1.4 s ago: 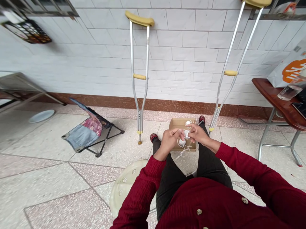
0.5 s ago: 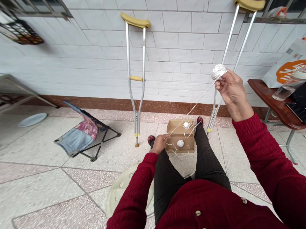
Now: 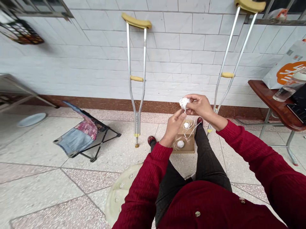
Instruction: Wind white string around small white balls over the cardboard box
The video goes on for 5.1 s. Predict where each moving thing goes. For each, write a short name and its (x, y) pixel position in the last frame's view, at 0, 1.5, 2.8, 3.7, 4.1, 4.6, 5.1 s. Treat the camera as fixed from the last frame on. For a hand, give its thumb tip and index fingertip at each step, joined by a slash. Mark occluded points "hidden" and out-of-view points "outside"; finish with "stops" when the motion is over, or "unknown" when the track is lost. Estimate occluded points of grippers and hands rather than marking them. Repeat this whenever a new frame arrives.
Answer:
white string ball: (184, 103) (186, 119) (193, 122) (188, 113) (184, 110) (186, 115) (186, 126)
left hand: (185, 115)/(188, 113) (186, 139)/(188, 144) (188, 146)/(189, 153) (180, 140)/(181, 136) (187, 127)/(189, 133) (183, 144)/(183, 152) (186, 136)/(185, 142)
right hand: (186, 103)/(184, 96) (187, 120)/(186, 118) (193, 124)/(195, 123) (190, 113)/(192, 111) (185, 112)/(187, 108) (187, 116)/(188, 115) (187, 128)/(189, 125)

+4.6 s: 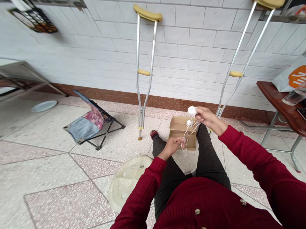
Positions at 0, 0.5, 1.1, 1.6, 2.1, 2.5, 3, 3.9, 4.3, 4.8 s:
white string ball: (192, 111) (191, 123) (189, 119) (186, 121) (189, 118) (189, 120) (189, 120) (189, 121) stops
left hand: (187, 139)/(186, 147) (190, 132)/(189, 138) (188, 131)/(190, 137) (184, 134)/(185, 138) (188, 128)/(185, 124) (188, 131)/(188, 129) (186, 130)/(188, 131) (188, 132)/(189, 134) (186, 133)/(187, 138) (188, 132)/(189, 139)
right hand: (193, 112)/(194, 112) (191, 124)/(193, 121) (189, 118)/(192, 119) (187, 119)/(189, 120) (190, 118)/(191, 118) (190, 119)/(192, 118) (190, 120)/(191, 119) (189, 122)/(191, 121) stops

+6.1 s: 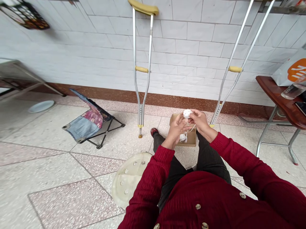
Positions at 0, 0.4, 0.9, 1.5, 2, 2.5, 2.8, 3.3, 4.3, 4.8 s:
white string ball: (187, 114) (190, 114) (190, 113) (189, 129) (194, 105) (189, 122) (193, 106) (192, 140) (192, 139) (190, 129)
left hand: (187, 120)/(185, 113) (187, 124)/(188, 130) (189, 134)/(189, 140) (187, 128)/(185, 132) (189, 133)/(188, 140) (189, 129)/(187, 135) (189, 131)/(188, 138) (185, 132)/(183, 136) (187, 133)/(185, 138) (185, 131)/(184, 137)
right hand: (188, 115)/(188, 111) (191, 114)/(191, 111) (191, 112)/(192, 112) (189, 129)/(189, 126) (194, 104)/(195, 105) (191, 125)/(192, 122) (192, 105)/(195, 106) (192, 139)/(190, 137) (192, 139)/(192, 136) (190, 127)/(190, 126)

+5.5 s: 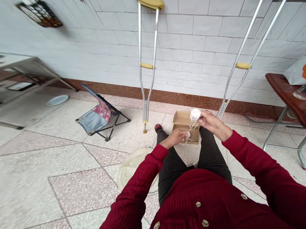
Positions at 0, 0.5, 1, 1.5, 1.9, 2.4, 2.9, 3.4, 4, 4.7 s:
white string ball: (195, 114) (195, 124) (196, 133) (199, 113) (192, 111) (194, 104) (191, 131) (191, 116) (191, 125) (190, 130)
left hand: (189, 135)/(188, 140) (195, 133)/(192, 139) (187, 132)/(187, 137) (185, 136)/(186, 135) (191, 119)/(192, 117) (188, 127)/(190, 134) (184, 123)/(183, 130) (190, 132)/(189, 138) (189, 127)/(188, 130) (188, 124)/(187, 127)
right hand: (196, 114)/(196, 114) (195, 124)/(195, 123) (198, 131)/(197, 130) (199, 112)/(201, 112) (192, 113)/(191, 108) (195, 102)/(197, 101) (191, 130)/(189, 126) (192, 117)/(192, 114) (191, 125)/(193, 123) (191, 131)/(193, 129)

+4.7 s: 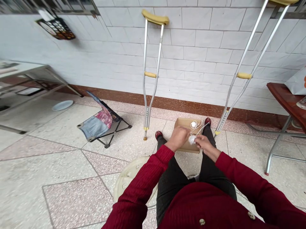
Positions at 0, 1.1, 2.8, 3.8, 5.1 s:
white string ball: (192, 139) (193, 134) (193, 109) (197, 113) (193, 147)
left hand: (190, 133)/(189, 137) (192, 130)/(189, 135) (195, 118)/(196, 119) (193, 122)/(192, 116) (192, 139)/(190, 143)
right hand: (193, 140)/(195, 138) (192, 136)/(194, 132) (194, 111)/(196, 105) (196, 116)/(199, 111) (193, 148)/(194, 147)

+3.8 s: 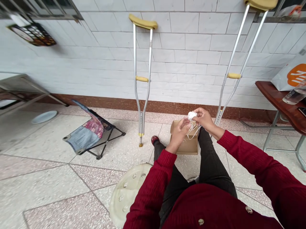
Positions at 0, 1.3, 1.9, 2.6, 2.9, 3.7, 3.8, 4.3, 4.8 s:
white string ball: (192, 116) (191, 150) (187, 159) (192, 145) (189, 157) (194, 147) (194, 136) (196, 131) (192, 144)
left hand: (189, 125)/(187, 119) (189, 142)/(188, 146) (182, 147)/(182, 153) (185, 153)/(185, 160) (184, 137)/(183, 142) (191, 140)/(190, 145) (193, 143)/(192, 148) (189, 146)/(190, 151) (186, 140)/(185, 145)
right hand: (192, 118)/(194, 113) (191, 151)/(192, 150) (189, 159)/(189, 156) (193, 145)/(194, 145) (190, 158)/(191, 158) (195, 145)/(196, 147) (195, 134)/(197, 137) (197, 133)/(196, 135) (193, 141)/(195, 143)

